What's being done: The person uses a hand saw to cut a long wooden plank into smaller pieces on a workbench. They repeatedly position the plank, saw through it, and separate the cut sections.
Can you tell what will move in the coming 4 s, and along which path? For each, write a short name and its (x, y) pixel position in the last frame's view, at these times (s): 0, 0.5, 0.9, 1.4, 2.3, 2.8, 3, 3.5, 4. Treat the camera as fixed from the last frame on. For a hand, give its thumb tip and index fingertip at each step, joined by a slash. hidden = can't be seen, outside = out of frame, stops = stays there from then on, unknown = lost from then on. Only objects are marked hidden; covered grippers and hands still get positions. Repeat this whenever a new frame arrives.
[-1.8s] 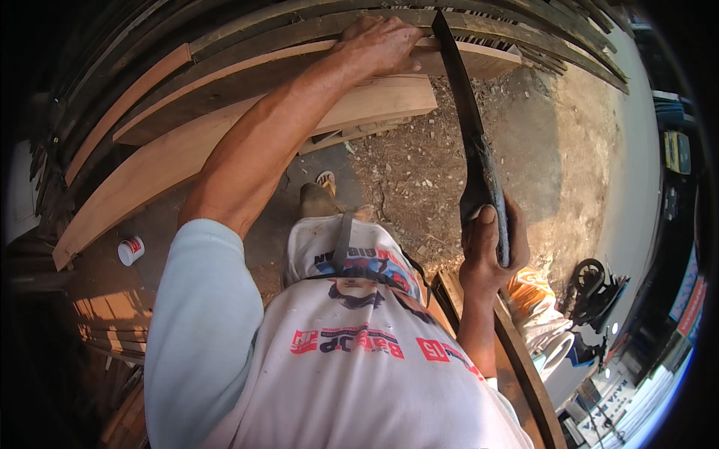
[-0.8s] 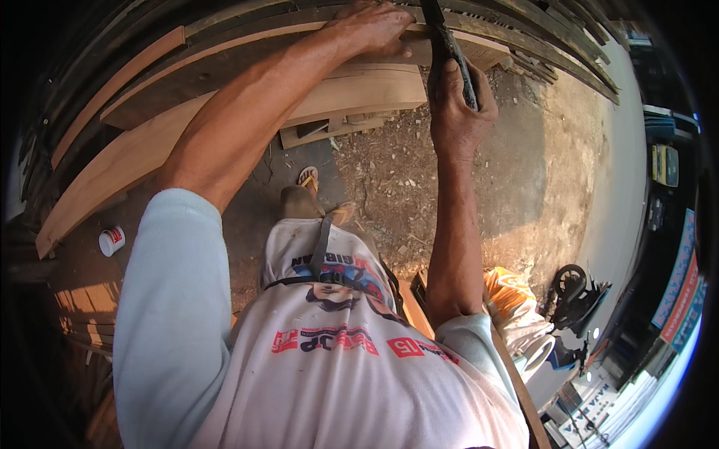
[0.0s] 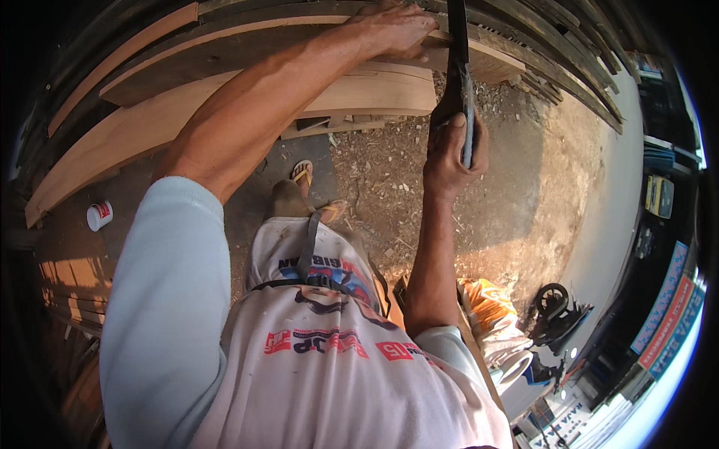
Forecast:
hand saw: (460, 65) (463, 49) (460, 27) (460, 27) (468, 80) (465, 86) (465, 143) (469, 68) (472, 60)
left hand: (421, 54)/(418, 30) (414, 51)/(420, 29) (419, 58)/(414, 34) (420, 59)/(413, 35) (423, 72)/(417, 42) (424, 68)/(419, 40) (426, 70)/(421, 41) (432, 74)/(423, 43) (425, 68)/(420, 37)
right hand: (461, 122)/(469, 111) (470, 95)/(472, 88) (467, 73)/(468, 72) (467, 72)/(471, 69) (459, 146)/(469, 135) (463, 149)/(469, 137) (461, 190)/(466, 173) (466, 131)/(471, 122) (458, 122)/(468, 113)

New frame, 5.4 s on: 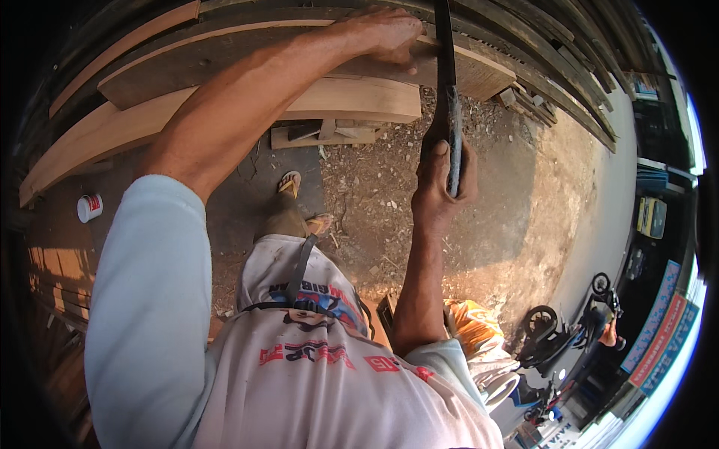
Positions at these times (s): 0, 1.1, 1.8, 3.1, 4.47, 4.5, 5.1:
hand saw: (447, 88) (453, 109) (454, 46) (457, 159) (463, 175) (465, 173) (476, 136)
long dark-faced wooden plank: (272, 39) (285, 48) (285, 52) (287, 30) (272, 53) (272, 55) (265, 38)
left hand: (412, 72)/(405, 43) (419, 78)/(412, 52) (416, 76)/(413, 52) (396, 70)/(389, 30) (398, 68)/(397, 32) (398, 70)/(397, 35) (406, 49)/(405, 22)
right hand: (440, 154)/(448, 145) (449, 164)/(456, 153) (449, 96)/(459, 92) (436, 230)/(459, 208) (454, 236)/(468, 217) (456, 228)/(470, 209) (465, 183)/(475, 170)

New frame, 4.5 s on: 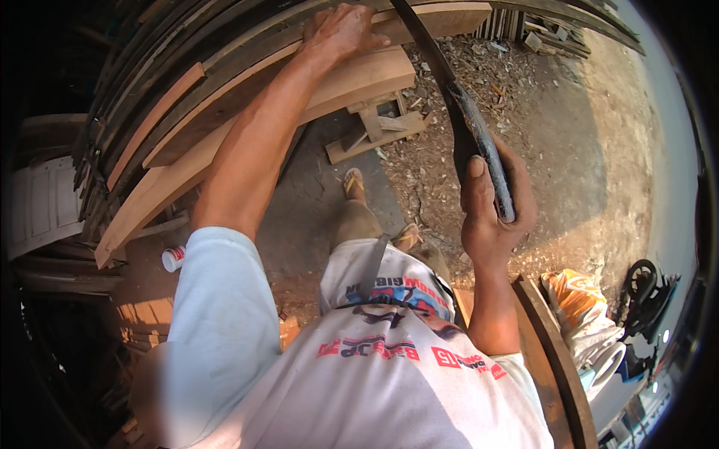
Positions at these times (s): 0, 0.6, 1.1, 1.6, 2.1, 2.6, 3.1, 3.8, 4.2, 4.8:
hand saw: (449, 85) (441, 47) (433, 70) (436, 83) (442, 85) (446, 79) (439, 57) (459, 117) (455, 110) (431, 42)
long dark-faced wooden plank: (270, 76) (255, 66) (256, 61) (245, 64) (266, 61) (281, 67) (285, 78) (282, 78) (281, 79) (288, 73)
left hand: (380, 40)/(363, 13) (373, 19)/outside (386, 38)/(359, 23) (383, 34)/(357, 24) (387, 40)/(367, 25) (396, 43)/(377, 22) (404, 47)/(389, 33) (398, 43)/(383, 29) (390, 38)/(386, 32) (393, 33)/(394, 29)
right hand: (467, 144)/(480, 122) (456, 94)/(466, 81) (445, 131)/(458, 110) (448, 146)/(460, 122) (445, 146)/(458, 124) (453, 120)/(463, 104) (458, 92)/(460, 93) (468, 161)/(472, 155) (469, 155)/(474, 147) (447, 76)/(451, 77)

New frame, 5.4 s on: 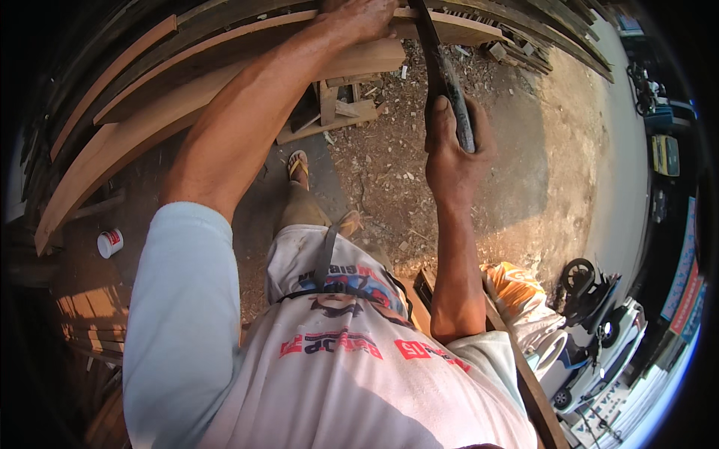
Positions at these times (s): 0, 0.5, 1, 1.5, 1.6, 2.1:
hand saw: (436, 58) (442, 63) (434, 55) (437, 64) (437, 68) (415, 46)
long dark-faced wooden plank: (264, 39) (266, 38) (266, 24) (278, 40) (277, 41) (277, 21)
left hand: (392, 26)/(385, 12) (397, 39)/(389, 26) (403, 31)/(385, 10) (400, 40)/(388, 15) (404, 42)/(392, 11) (389, 15)/outside
right hand: (441, 99)/(446, 96) (441, 107)/(449, 99) (434, 113)/(446, 101) (435, 125)/(446, 112) (431, 129)/(443, 113) (404, 99)/(424, 77)

